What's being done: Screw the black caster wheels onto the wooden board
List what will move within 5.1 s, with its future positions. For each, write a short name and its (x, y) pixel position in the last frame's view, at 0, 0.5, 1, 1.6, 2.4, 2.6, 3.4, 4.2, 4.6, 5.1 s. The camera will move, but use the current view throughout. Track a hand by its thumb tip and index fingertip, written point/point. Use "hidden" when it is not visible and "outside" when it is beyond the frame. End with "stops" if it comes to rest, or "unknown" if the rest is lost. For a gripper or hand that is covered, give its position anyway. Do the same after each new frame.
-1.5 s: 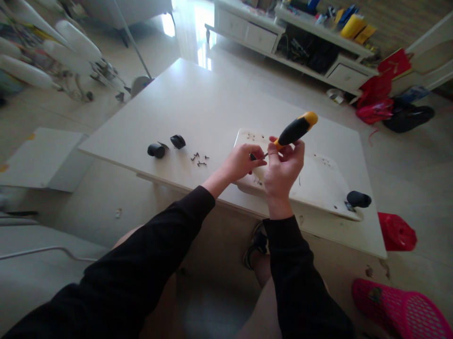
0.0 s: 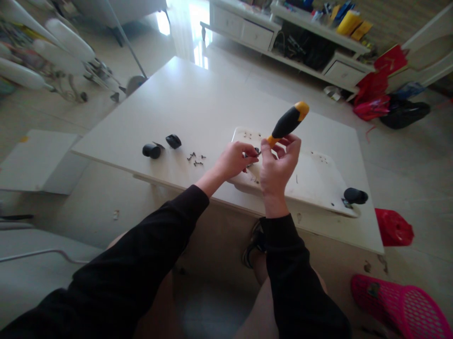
black and yellow screwdriver: (286, 124) (288, 128) (287, 127) (301, 131) (297, 139) (297, 139) (295, 139) stops
left hand: (257, 160)/(258, 161) (258, 159)/(261, 161) (255, 162)/(255, 160) (244, 166)/(248, 166) (247, 165)/(247, 165) (247, 167)/(249, 166) stops
right hand: (264, 141)/(279, 136) (268, 142)/(281, 135) (268, 142)/(282, 135) (278, 142)/(290, 141) (277, 146)/(289, 148) (277, 146)/(289, 148) (275, 146)/(288, 148) stops

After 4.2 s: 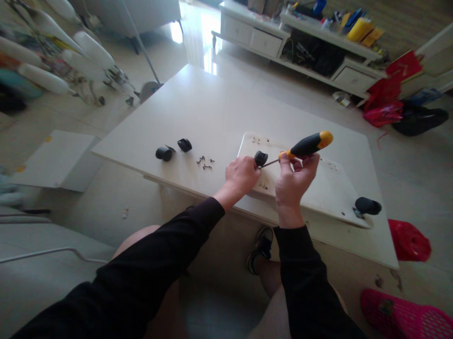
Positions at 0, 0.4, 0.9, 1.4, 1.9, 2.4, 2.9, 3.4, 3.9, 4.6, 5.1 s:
left hand: (255, 170)/(256, 170) (255, 171)/(257, 171) (256, 171)/(259, 170) (258, 170)/(256, 170) (255, 169)/(257, 170) (257, 169)/(258, 167) (215, 154)/(215, 154) (213, 150)/(212, 151) (241, 164)/(244, 159) stops

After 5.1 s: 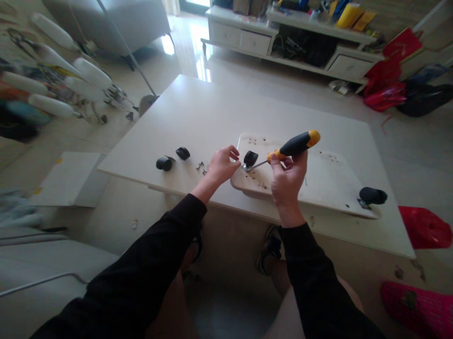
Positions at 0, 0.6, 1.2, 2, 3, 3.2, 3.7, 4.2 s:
black and yellow screwdriver: (293, 146) (297, 147) (302, 148) (303, 148) (294, 149) (290, 148) (296, 149) (300, 149)
left hand: (237, 163)/(239, 158) (234, 161)/(236, 158) (234, 160)/(235, 161) (233, 158)/(234, 162) (227, 150)/(226, 152) (227, 151)/(227, 151) (234, 163)/(239, 155) (240, 166)/(239, 160)
right hand: (271, 154)/(284, 150) (275, 153)/(287, 151) (280, 152)/(291, 151) (280, 151)/(291, 151) (269, 153)/(280, 149) (266, 153)/(278, 149) (270, 153)/(283, 149) (273, 152)/(288, 148)

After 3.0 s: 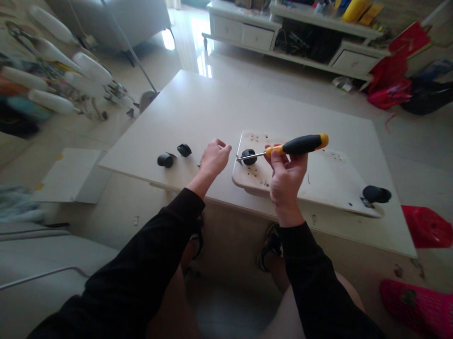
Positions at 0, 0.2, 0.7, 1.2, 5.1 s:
black and yellow screwdriver: (297, 146) (293, 145) (300, 146) (304, 146) (282, 202)
pale wooden board: (313, 176) (313, 176) (313, 176) (313, 176) (282, 147)
black caster wheel: (248, 157) (248, 157) (248, 157) (249, 154) (196, 146)
black caster wheel: (376, 195) (376, 195) (376, 195) (376, 195) (280, 177)
left hand: (228, 147)/(227, 149) (228, 148)/(229, 148) (236, 160)/(240, 152) (242, 163)/(241, 157) (261, 177)/(257, 156)
right hand: (272, 149)/(283, 146) (268, 150)/(281, 146) (273, 150)/(286, 146) (276, 149)/(291, 145) (275, 194)/(273, 197)

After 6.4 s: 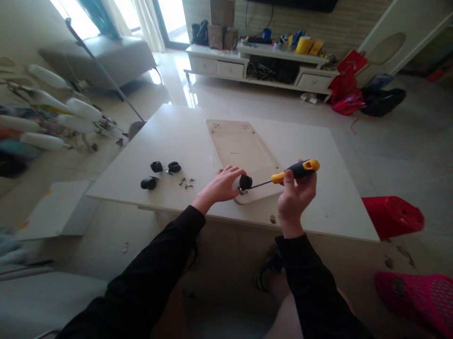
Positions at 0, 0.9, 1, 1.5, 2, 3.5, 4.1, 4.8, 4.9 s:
black and yellow screwdriver: (294, 172) (276, 174) (278, 173) (276, 172) (270, 171) (267, 167) stops
left hand: (236, 189)/(247, 179) (234, 188)/(247, 179) (234, 188)/(246, 179) (234, 189)/(247, 179) (235, 189)/(248, 178) (253, 186)/(254, 188) stops
right hand: (285, 171)/(297, 163) (266, 175)/(276, 164) (269, 175)/(279, 164) (267, 174)/(276, 163) (265, 178)/(283, 158) (260, 173)/(278, 156) (254, 175)/(268, 163) (251, 175)/(266, 170) (253, 175)/(267, 169)

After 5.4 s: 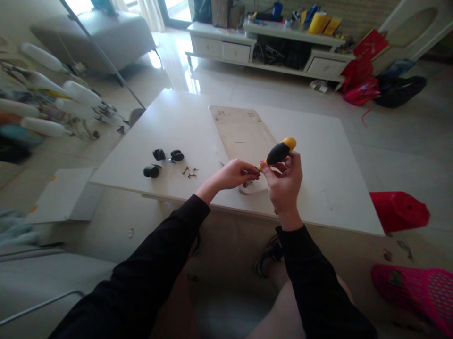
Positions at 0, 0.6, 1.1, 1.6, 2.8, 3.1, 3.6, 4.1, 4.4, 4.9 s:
black and yellow screwdriver: (277, 153) (276, 151) (275, 151) (276, 151) (304, 149) (303, 149) (301, 149) (304, 149) (307, 148) (306, 145)
small dark screw: hidden hidden hidden hidden (249, 181) (249, 181) (249, 182) (229, 165) (195, 168) (195, 170)
left hand: (259, 179)/(259, 179) (256, 178)/(258, 178) (258, 178)/(259, 177) (257, 177)/(258, 177) (245, 184)/(248, 185) (244, 184)/(248, 185) (247, 183)/(246, 184) (229, 163)/(227, 166) (193, 166)/(193, 166) (192, 163)/(192, 162)
right hand: (260, 164)/(276, 155) (262, 164)/(280, 150) (263, 163)/(281, 150) (263, 163)/(279, 151) (285, 159)/(309, 149) (284, 158)/(307, 150) (282, 158)/(305, 150) (285, 159)/(309, 150) stops

